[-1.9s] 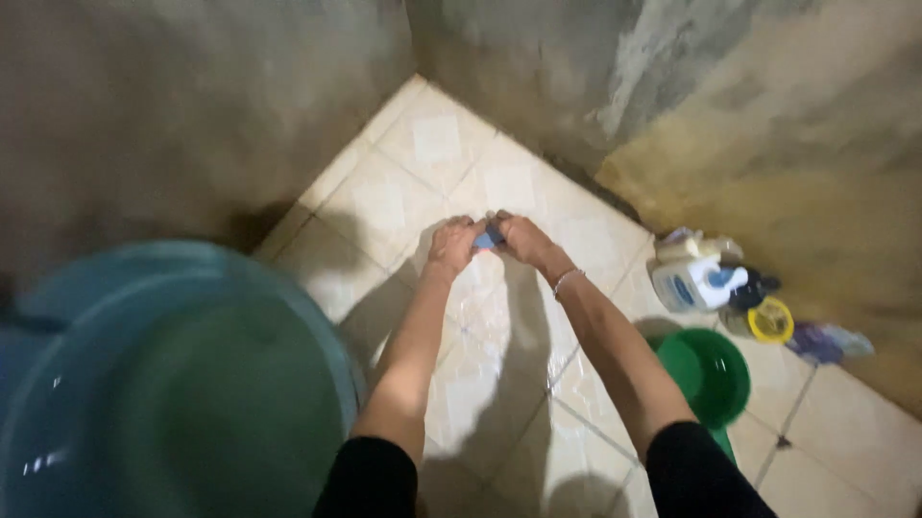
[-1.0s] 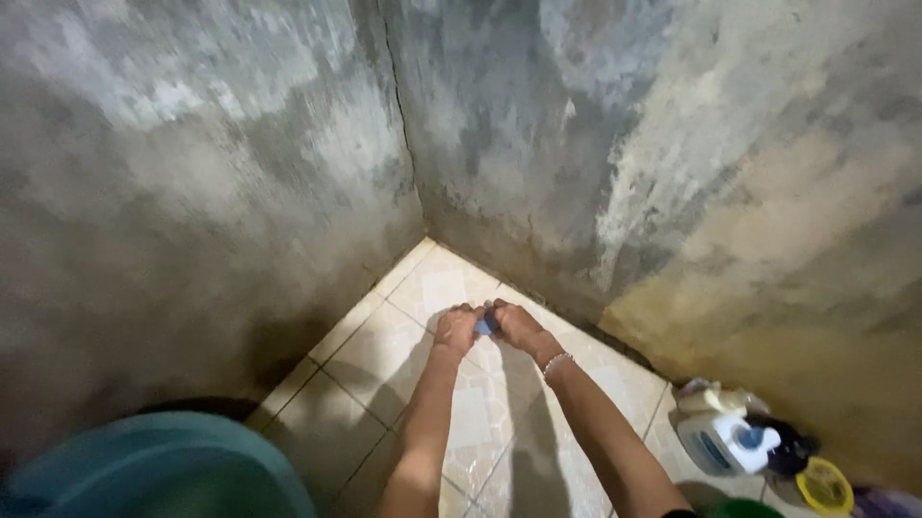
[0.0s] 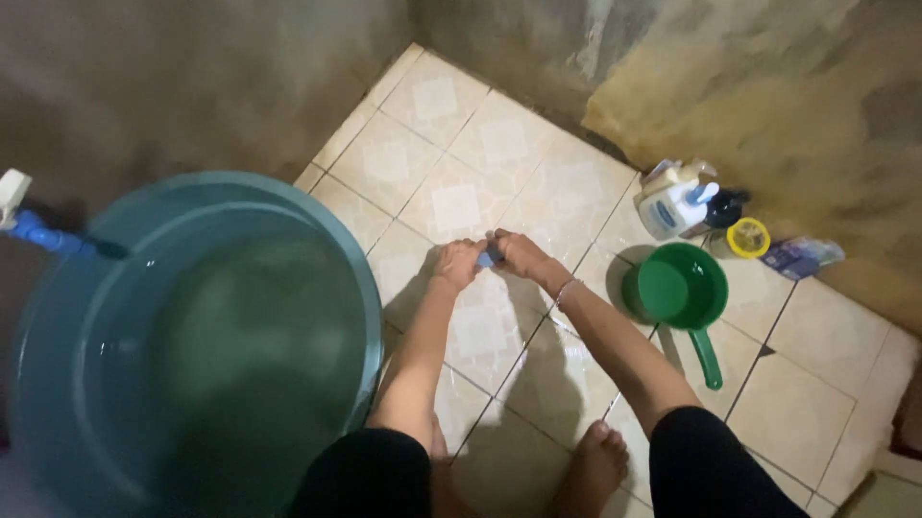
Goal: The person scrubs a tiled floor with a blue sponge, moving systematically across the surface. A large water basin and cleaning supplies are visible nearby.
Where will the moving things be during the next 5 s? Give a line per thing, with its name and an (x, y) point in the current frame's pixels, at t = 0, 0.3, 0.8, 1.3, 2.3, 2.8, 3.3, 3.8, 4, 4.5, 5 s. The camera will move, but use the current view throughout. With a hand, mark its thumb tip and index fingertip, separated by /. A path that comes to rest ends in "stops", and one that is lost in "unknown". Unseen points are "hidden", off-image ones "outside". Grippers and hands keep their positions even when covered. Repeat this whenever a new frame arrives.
blue scrubbing sponge: (487, 255) (487, 257) (489, 220) (479, 165) (475, 210) (475, 272) (477, 244) (473, 194) (468, 173) (462, 149) (468, 192)
left hand: (480, 264)/(485, 249) (477, 268)/(485, 248) (478, 229)/(481, 207) (472, 174)/(475, 151) (467, 217)/(469, 200) (468, 282)/(471, 260) (465, 254)/(467, 232) (456, 198)/(462, 180) (453, 177)/(459, 162) (445, 148)/(452, 146) (453, 188)/(456, 186)
right hand: (493, 265)/(489, 251) (493, 267)/(486, 251) (489, 227)/(483, 207) (485, 174)/(477, 159) (482, 218)/(476, 204) (479, 281)/(475, 264) (479, 258)/(472, 241) (472, 204)/(467, 184) (467, 187)/(460, 167) (464, 159)/(457, 142) (470, 198)/(466, 184)

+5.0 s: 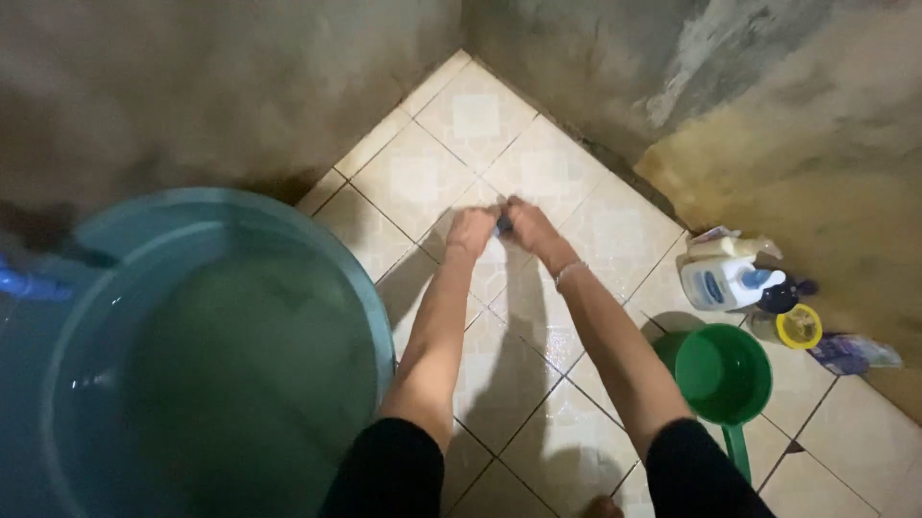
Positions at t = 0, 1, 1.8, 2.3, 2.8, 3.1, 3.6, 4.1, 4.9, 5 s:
blue scrubbing sponge: (500, 223) (503, 291) (469, 275) (439, 220) (416, 180) (419, 142) (422, 119) (436, 184) (474, 258) (480, 260)
left hand: (485, 217)/(488, 215) (500, 305)/(501, 284) (476, 301)/(470, 267) (448, 247)/(439, 214) (433, 197)/(419, 170) (430, 154)/(412, 129) (421, 140)/(414, 112) (435, 200)/(437, 190) (460, 251)/(463, 251) (463, 253)/(465, 253)
right hand: (501, 230)/(499, 214) (507, 303)/(509, 290) (480, 288)/(481, 271) (455, 231)/(449, 219) (434, 193)/(424, 172) (429, 155)/(421, 134) (424, 130)/(418, 109) (442, 203)/(436, 183) (479, 275)/(477, 255) (483, 278)/(480, 255)

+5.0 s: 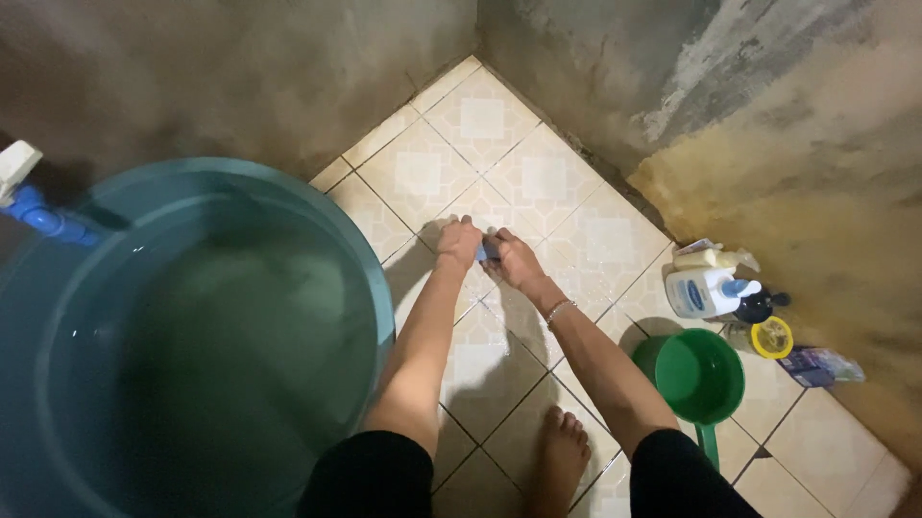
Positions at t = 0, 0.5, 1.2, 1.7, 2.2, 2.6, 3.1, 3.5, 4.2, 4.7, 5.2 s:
blue scrubbing sponge: (481, 249) (495, 260) (494, 176) (479, 110) (482, 106) (490, 172) (498, 230) (504, 256) (519, 223) (529, 176) (534, 137)
left hand: (465, 242)/(467, 242) (479, 255)/(483, 257) (477, 175)/(481, 171) (466, 113)/(467, 106) (472, 117)/(470, 114) (477, 168)/(485, 165) (486, 233)/(494, 220) (490, 264)/(499, 248) (505, 230)/(515, 213) (517, 183)/(524, 168) (523, 145)/(525, 136)
right hand: (483, 266)/(482, 244) (500, 274)/(503, 251) (498, 185)/(498, 167) (485, 120)/(489, 105) (491, 106)/(495, 111) (495, 180)/(500, 172) (503, 241)/(504, 223) (509, 269)/(507, 250) (527, 238)/(523, 212) (535, 188)/(532, 168) (540, 146)/(541, 126)

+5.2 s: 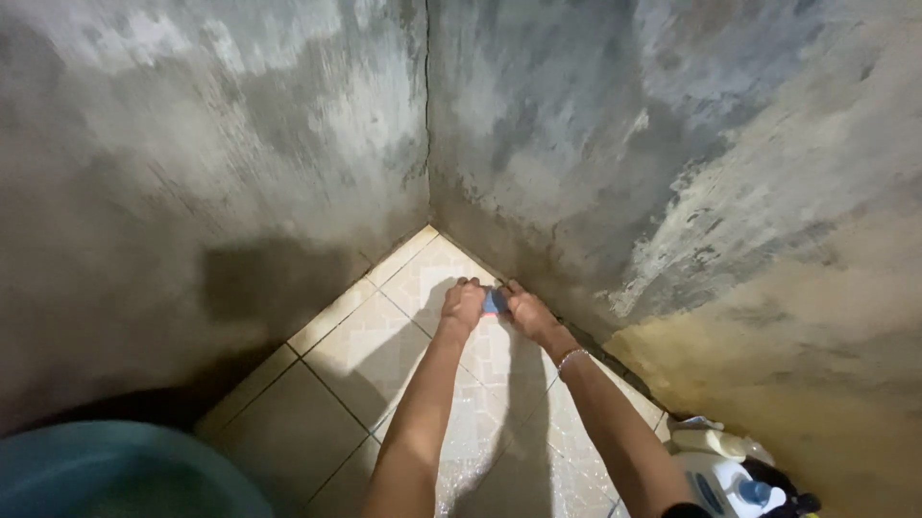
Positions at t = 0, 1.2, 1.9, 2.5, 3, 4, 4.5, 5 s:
blue scrubbing sponge: (490, 301) (497, 490) (552, 393) (572, 373) (539, 456) (551, 472) (585, 419) (577, 398)
left hand: (480, 308)/(482, 298) (477, 476)/(482, 466) (530, 383)/(542, 382) (559, 368)/(565, 361) (527, 459)/(531, 443) (535, 467)/(547, 452) (569, 420)/(582, 403) (568, 405)/(576, 390)
right hand: (497, 314)/(496, 292) (497, 517)/(498, 485) (556, 409)/(562, 383) (584, 384)/(586, 365) (545, 476)/(550, 448) (563, 499)/(567, 465) (601, 441)/(599, 413) (596, 411)/(588, 397)

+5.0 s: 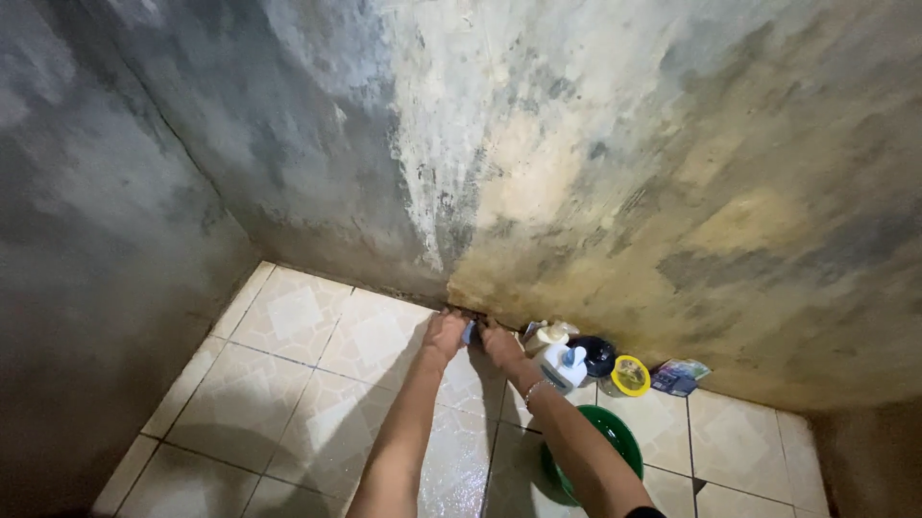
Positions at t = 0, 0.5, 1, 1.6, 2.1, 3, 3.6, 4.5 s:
blue scrubbing sponge: (470, 332) (467, 384) (481, 423) (487, 383) (491, 340) (470, 383) (467, 438) (483, 373)
left hand: (466, 342)/(468, 327) (459, 391)/(463, 378) (467, 433)/(470, 420) (480, 385)/(482, 373) (484, 344)/(488, 330) (461, 384)/(465, 372) (464, 446)/(461, 427) (476, 382)/(479, 362)
right hand: (486, 335)/(478, 327) (480, 401)/(474, 375) (494, 441)/(489, 414) (505, 389)/(495, 369) (506, 351)/(498, 330) (485, 393)/(479, 370) (486, 447)/(476, 425) (489, 393)/(490, 366)

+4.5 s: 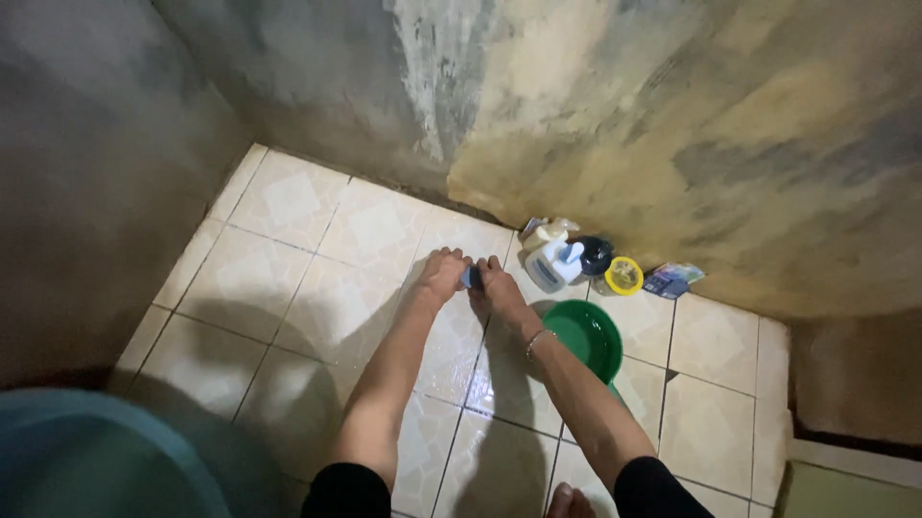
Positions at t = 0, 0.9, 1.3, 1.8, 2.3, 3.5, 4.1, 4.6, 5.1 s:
blue scrubbing sponge: (470, 276) (473, 249) (456, 285) (447, 326) (449, 333) (483, 225) (479, 264) (461, 303) (461, 312)
left hand: (463, 284)/(467, 266) (466, 252)/(470, 240) (449, 288)/(453, 276) (444, 331)/(444, 314) (443, 341)/(442, 322) (479, 231)/(482, 213) (475, 271)/(476, 256) (457, 314)/(456, 302) (445, 320)/(447, 309)
right hand: (473, 294)/(476, 270) (477, 260)/(476, 239) (469, 290)/(460, 272) (460, 340)/(455, 319) (457, 349)/(457, 323) (500, 233)/(493, 210) (485, 275)/(484, 254) (475, 317)/(468, 299) (474, 330)/(469, 303)

